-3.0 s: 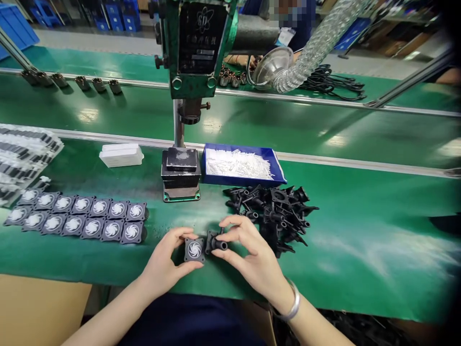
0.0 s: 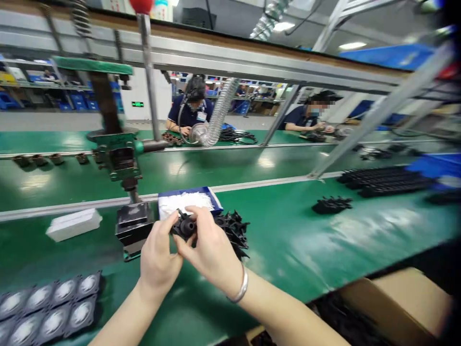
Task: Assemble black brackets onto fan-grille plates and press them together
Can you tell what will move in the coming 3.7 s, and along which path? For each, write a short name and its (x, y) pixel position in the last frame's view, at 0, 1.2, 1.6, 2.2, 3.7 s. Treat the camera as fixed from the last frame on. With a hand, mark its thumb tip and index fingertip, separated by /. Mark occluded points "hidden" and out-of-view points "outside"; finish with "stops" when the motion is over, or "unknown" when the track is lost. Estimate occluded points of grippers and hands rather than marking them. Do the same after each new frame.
black plastic bracket: (186, 226) (331, 201) (324, 202) hidden hidden
square fan-grille plate: (180, 229) (327, 205) (322, 204) hidden hidden
square fan-grille plate: (81, 313) hidden hidden (85, 314) (145, 318)
right hand: (177, 236)/(182, 209) (329, 198)/(341, 197) (243, 221)/(241, 217) unknown

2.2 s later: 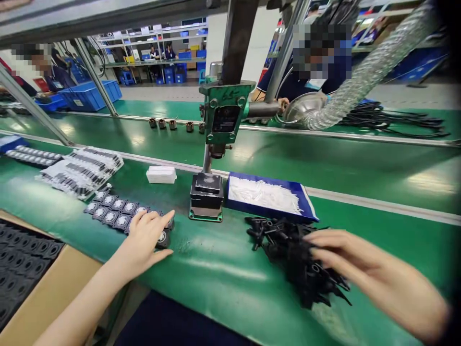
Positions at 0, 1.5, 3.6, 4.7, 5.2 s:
black plastic bracket: hidden (201, 246) (204, 170) outside outside
square fan-grille plate: (161, 236) (197, 257) (204, 181) outside outside
left hand: (170, 244)/(176, 215) (209, 277)/(207, 244) (217, 184)/(212, 172) unknown

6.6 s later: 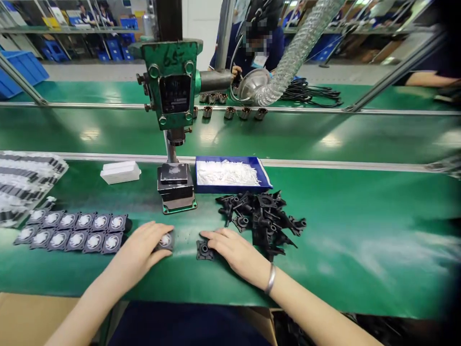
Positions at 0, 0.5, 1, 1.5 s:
black plastic bracket: (205, 250) (201, 238) (186, 250) (185, 250)
square fan-grille plate: (165, 240) (187, 251) (178, 250) (177, 252)
left hand: (167, 248)/(172, 230) (189, 261)/(185, 235) (190, 258)/(185, 234) (188, 262)/(186, 236)
right hand: (219, 246)/(207, 248) (201, 241)/(202, 238) (183, 256)/(184, 247) (182, 259)/(184, 249)

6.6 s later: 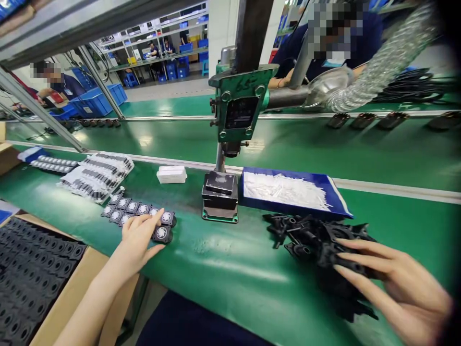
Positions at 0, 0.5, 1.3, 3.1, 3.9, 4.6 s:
black plastic bracket: (329, 255) (263, 247) (225, 264) (221, 167) (240, 208) outside
square fan-grille plate: (162, 233) (212, 262) (215, 262) (220, 177) (229, 209) outside
press lever with red knob: (306, 43) (306, 43) hidden hidden outside outside
left hand: (158, 238)/(163, 211) (211, 274)/(210, 233) (227, 278)/(223, 244) (229, 175)/(224, 161) (243, 215)/(235, 196) (173, 220)/(174, 209)
right hand: (339, 263)/(330, 256) (264, 251)/(263, 247) (222, 270)/(221, 260) unknown

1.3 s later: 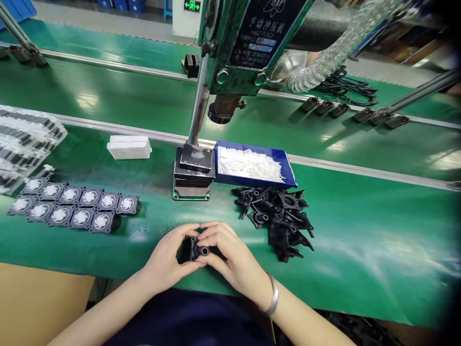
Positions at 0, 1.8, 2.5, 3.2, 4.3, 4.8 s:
black plastic bracket: (200, 250) (201, 139) (226, 193) (398, 219) (427, 222) (427, 222)
black plastic bracket: hidden hidden hidden hidden (228, 238) (201, 246)
square fan-grille plate: (189, 249) (197, 153) (213, 196) (376, 221) (407, 223) (407, 223)
square fan-grille plate: (128, 204) (128, 204) (128, 204) (126, 205) (192, 241) (189, 243)
left hand: (202, 260)/(198, 228) (210, 151)/(203, 131) (226, 200)/(222, 179) (135, 211)/(135, 195) (195, 250)/(193, 222) (195, 253)/(193, 221)

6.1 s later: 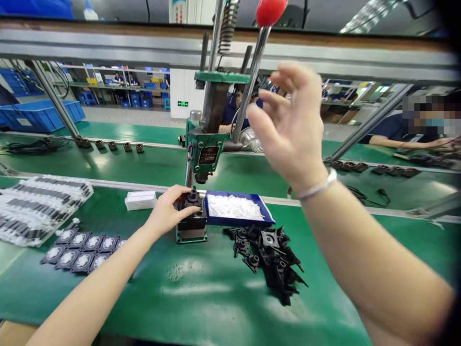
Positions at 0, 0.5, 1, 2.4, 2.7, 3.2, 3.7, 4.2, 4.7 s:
black plastic bracket: (193, 197) (196, 192) (196, 191) (425, 248) (425, 258) (425, 258) (425, 258) hidden hidden
black plastic bracket: hidden hidden hidden hidden hidden (242, 246) (222, 282) (222, 272) (198, 280)
square fan-grille plate: (192, 206) (194, 200) (194, 199) (407, 252) (412, 264) stops
square fan-grille plate: hidden hidden hidden hidden hidden (115, 264) (159, 282) (198, 286) (189, 282)
press lever with red knob: (251, 79) (311, 129) (289, 89) (227, 88) (227, 88) (227, 88) (227, 88) hidden hidden
left hand: (198, 207)/(192, 193) (203, 199)/(198, 188) (205, 201)/(198, 188) (239, 271)/(245, 253) (232, 276)/(239, 255) (118, 271)/(126, 240) (163, 290)/(165, 258) (203, 296)/(197, 260) (204, 295)/(198, 263)
right hand: (250, 109)/(277, 64) (273, 139)/(289, 135) (273, 119)/(374, 28) (417, 230)/(436, 231) (292, 235)/(290, 230) (250, 255)/(244, 249) (241, 288)/(222, 274) (221, 277)/(224, 274) (200, 284)/(199, 277)

